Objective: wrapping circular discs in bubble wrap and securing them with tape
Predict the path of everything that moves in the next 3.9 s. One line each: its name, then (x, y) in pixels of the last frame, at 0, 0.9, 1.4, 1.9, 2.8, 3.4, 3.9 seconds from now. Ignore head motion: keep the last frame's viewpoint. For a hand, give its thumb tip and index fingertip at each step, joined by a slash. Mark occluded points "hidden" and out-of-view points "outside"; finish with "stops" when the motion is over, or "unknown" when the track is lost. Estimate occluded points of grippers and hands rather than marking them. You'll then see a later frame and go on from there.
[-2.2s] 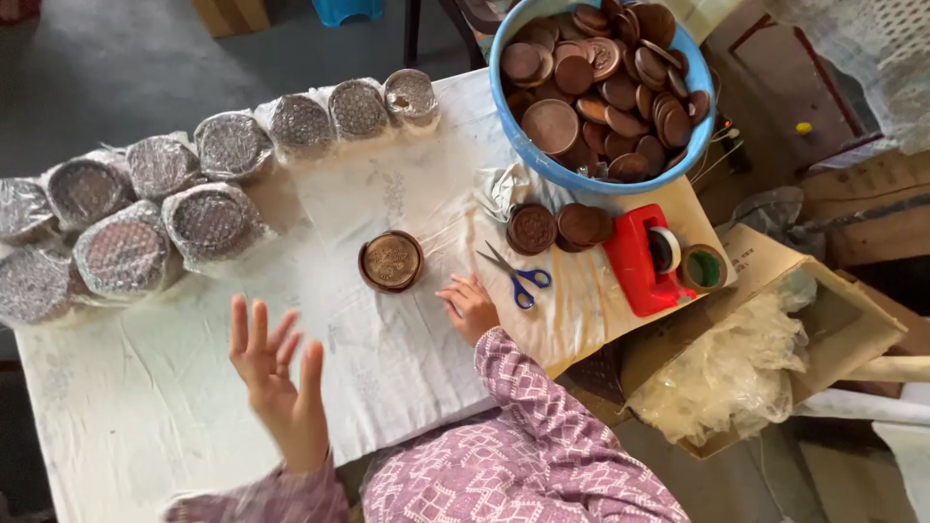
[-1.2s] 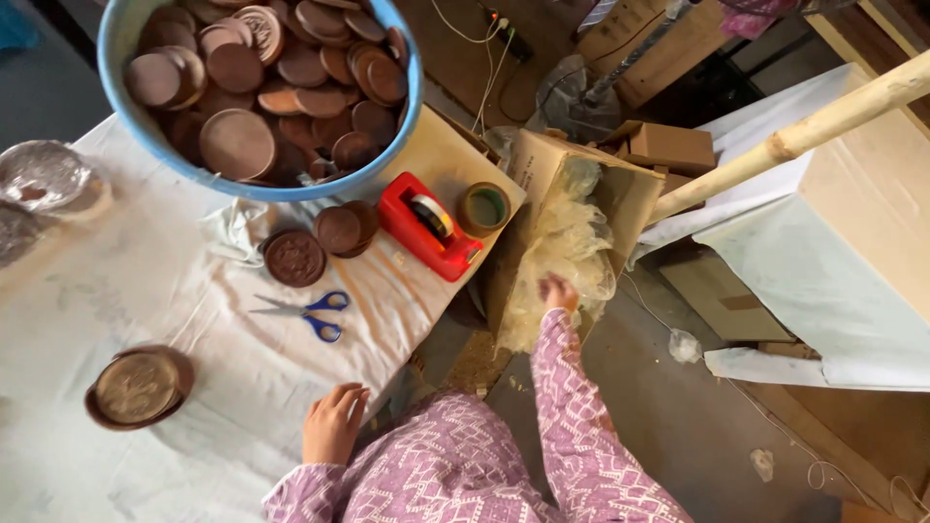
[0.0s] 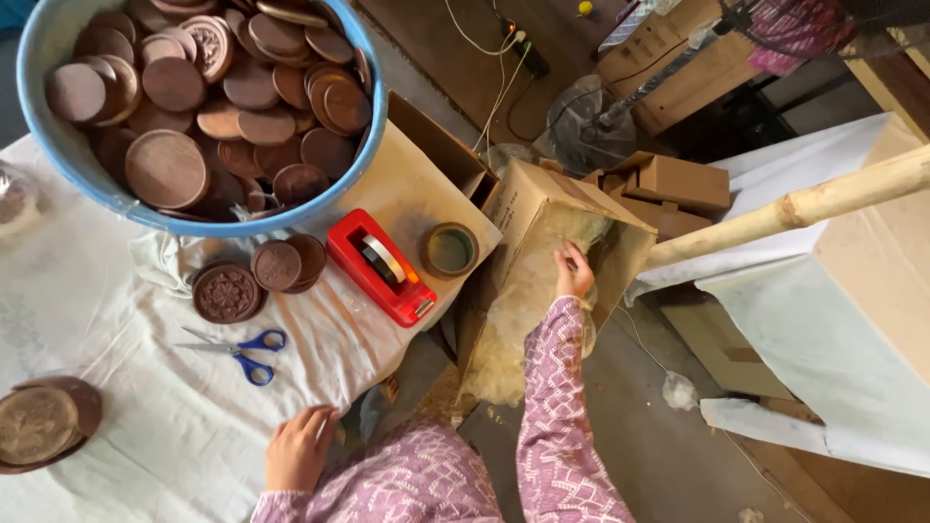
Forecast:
small clear plastic wrap piece: hidden hidden hidden (547, 318) (452, 343) (369, 405) (234, 507)
crumpled bubble wrap wad: (575, 235) (582, 253) (572, 247) (585, 244) stops
left hand: (335, 419)/(334, 412) (489, 362)/(492, 351) (472, 376)/(476, 364) (450, 372)/(453, 362) (406, 348)/(413, 321) (293, 411)/(296, 393) outside
right hand: (555, 250)/(565, 238) (571, 277)/(608, 287) (538, 268)/(549, 232) (556, 316)/(568, 314) (507, 337)/(502, 323) (413, 378)/(411, 364) (275, 442)/(271, 432)

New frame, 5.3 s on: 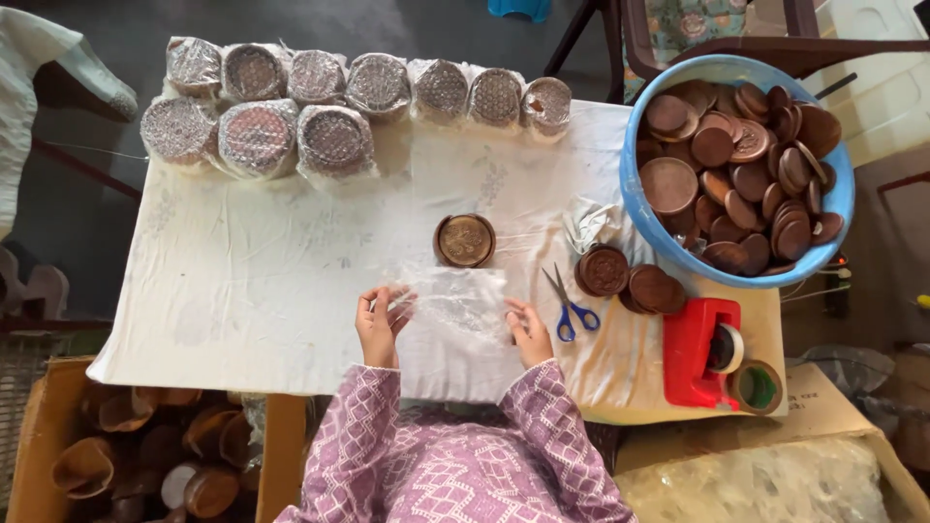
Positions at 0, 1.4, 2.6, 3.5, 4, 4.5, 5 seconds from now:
small clear plastic wrap piece: (452, 312) (464, 296) (472, 288) (424, 273) (445, 280) (440, 271) (453, 268)
left hand: (381, 290)/(385, 290) (405, 292)/(407, 290) (476, 285)/(420, 255) (445, 285)/(417, 236) (446, 291)/(423, 244) (449, 269)/(421, 238) (447, 284)/(428, 245)
right hand: (508, 313)/(511, 300) (522, 265)/(511, 268) (490, 262)/(495, 240) (471, 267)/(459, 257) (476, 260)/(472, 252) (470, 259)/(468, 248) (483, 253)/(473, 240)

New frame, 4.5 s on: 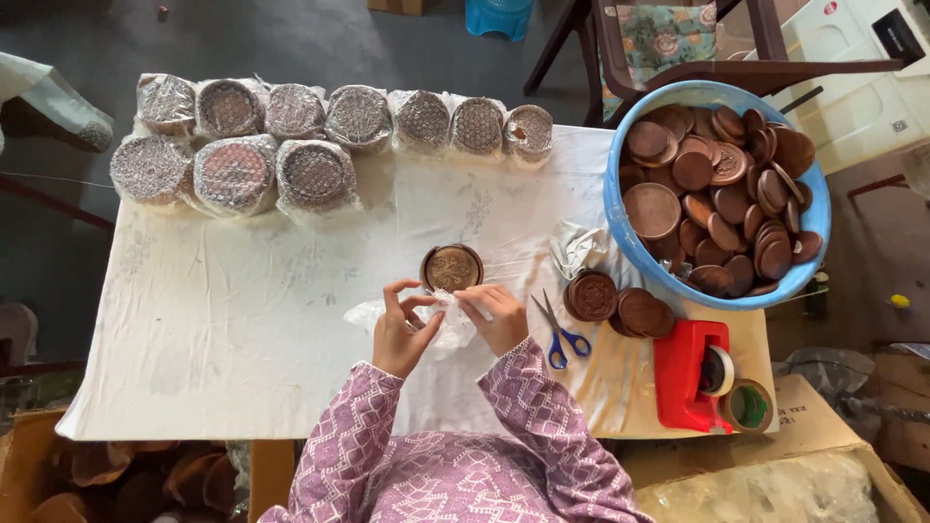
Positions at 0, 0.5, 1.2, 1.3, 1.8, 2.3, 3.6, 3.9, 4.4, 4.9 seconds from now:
small clear plastic wrap piece: (433, 318) (446, 313) (458, 323) (455, 326) (464, 341) (457, 346) (477, 313) (484, 315) (455, 324) (481, 356)
left hand: (442, 315)/(413, 284) (440, 328)/(419, 288) (450, 346)/(416, 274) (457, 342)/(419, 269) (445, 340)/(436, 316) (437, 322)/(425, 321) (435, 301)/(434, 304) (442, 344)/(435, 331) (383, 325)/(380, 319) (468, 391)/(467, 353)
right hand: (463, 304)/(461, 294) (476, 298)/(466, 286) (468, 345)/(450, 278) (463, 318)/(441, 287) (496, 323)/(463, 340) (490, 300)/(474, 334) (505, 281)/(505, 272) (523, 269)/(520, 261) (523, 294)/(525, 284) (479, 384)/(486, 366)

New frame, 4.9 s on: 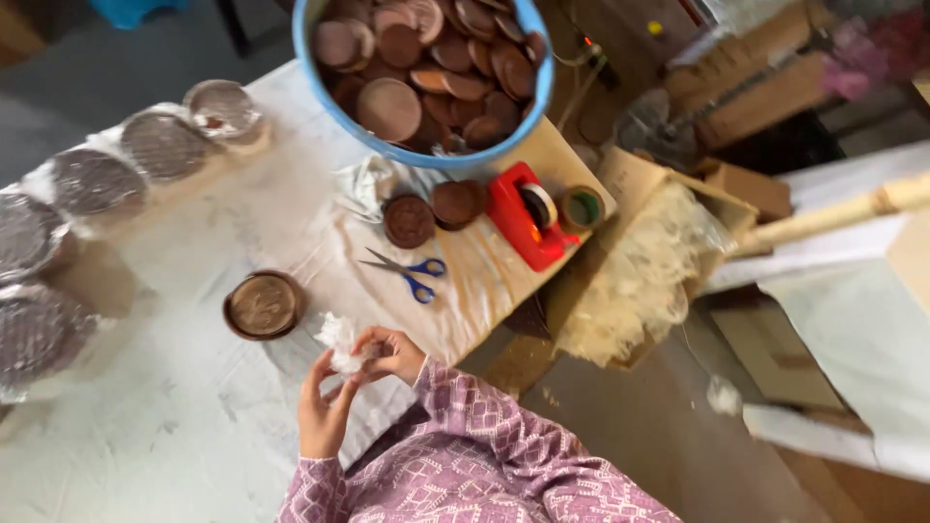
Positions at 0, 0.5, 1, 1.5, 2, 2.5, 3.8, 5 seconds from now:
small clear plastic wrap piece: (341, 343) (419, 340) (650, 214) hidden hidden hidden hidden hidden
large bubble wrap sheet: hidden hidden hidden hidden (601, 227) (586, 228) (602, 244) (391, 304)
left hand: (354, 380)/(328, 352) (403, 346)/(397, 331) (448, 297)/(448, 287) (441, 284)/(440, 276) (455, 281)/(453, 274) (502, 273)/(502, 268) (515, 278)/(510, 277) (304, 366)/(297, 372)
right hand: (362, 365)/(355, 346) (423, 375)/(421, 334) (664, 225)/(676, 220) (662, 173)/(665, 171) (589, 245)/(601, 227) (595, 219)/(601, 219) (621, 245)/(620, 242) (474, 231)/(475, 223)

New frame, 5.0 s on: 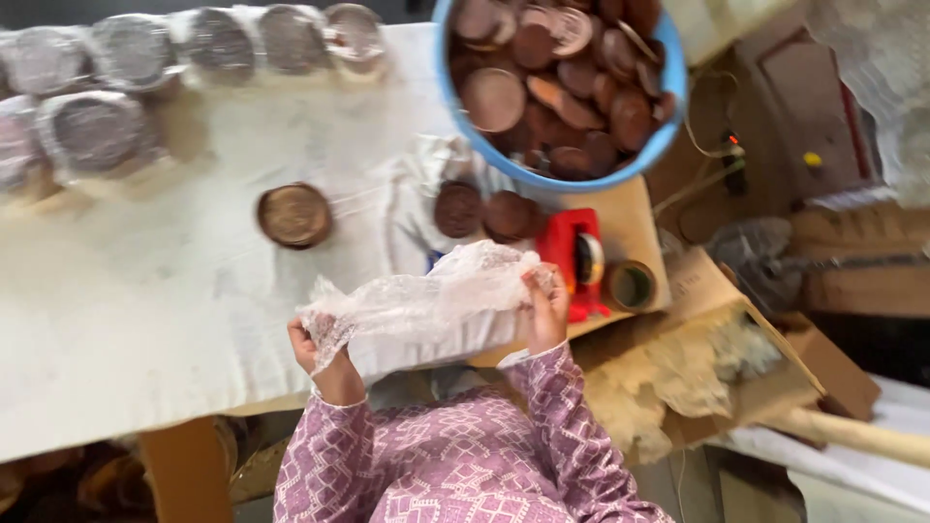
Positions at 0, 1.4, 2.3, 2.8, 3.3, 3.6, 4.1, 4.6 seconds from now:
large bubble wrap sheet: (421, 302) (238, 265) (281, 269) (229, 264) (284, 304) (285, 287) (318, 282) (301, 285)
left hand: (323, 315)/(315, 317) (248, 273)/(272, 271) (168, 266)/(177, 253) (332, 310)/(257, 243) (258, 299)/(194, 267) (220, 269)/(112, 266) (199, 254)/(204, 237) (296, 246)/(289, 238)
right hand: (528, 276)/(533, 270) (307, 284)/(301, 263) (415, 255)/(395, 249) (297, 305)/(296, 245) (354, 267)/(335, 270) (385, 228)/(364, 230) (407, 240)/(405, 223) (313, 261)/(299, 224)

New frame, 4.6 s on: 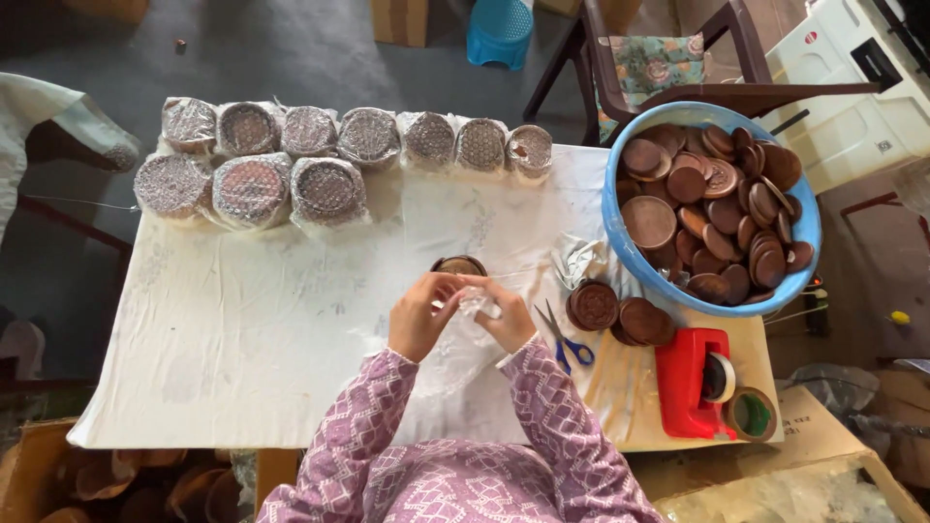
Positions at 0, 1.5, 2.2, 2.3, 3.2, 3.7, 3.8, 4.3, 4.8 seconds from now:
large bubble wrap sheet: (453, 331) (418, 314) (412, 311) (408, 313) (455, 296) (415, 265) (407, 268) (420, 267) (419, 262)
left hand: (462, 296)/(457, 287) (381, 295)/(364, 287) (385, 288)/(368, 274) (390, 286)/(371, 272) (397, 301)/(378, 271) (383, 266)/(363, 255) (426, 303)/(409, 289) (378, 343)/(378, 337) (374, 301)/(343, 285)
right hand: (467, 311)/(465, 276) (452, 294)/(455, 278) (412, 322)/(439, 259) (424, 309)/(433, 278) (524, 242)/(511, 238) (506, 245)/(492, 239) (507, 250)/(495, 244) (534, 262)/(523, 256) (484, 276)/(489, 255)

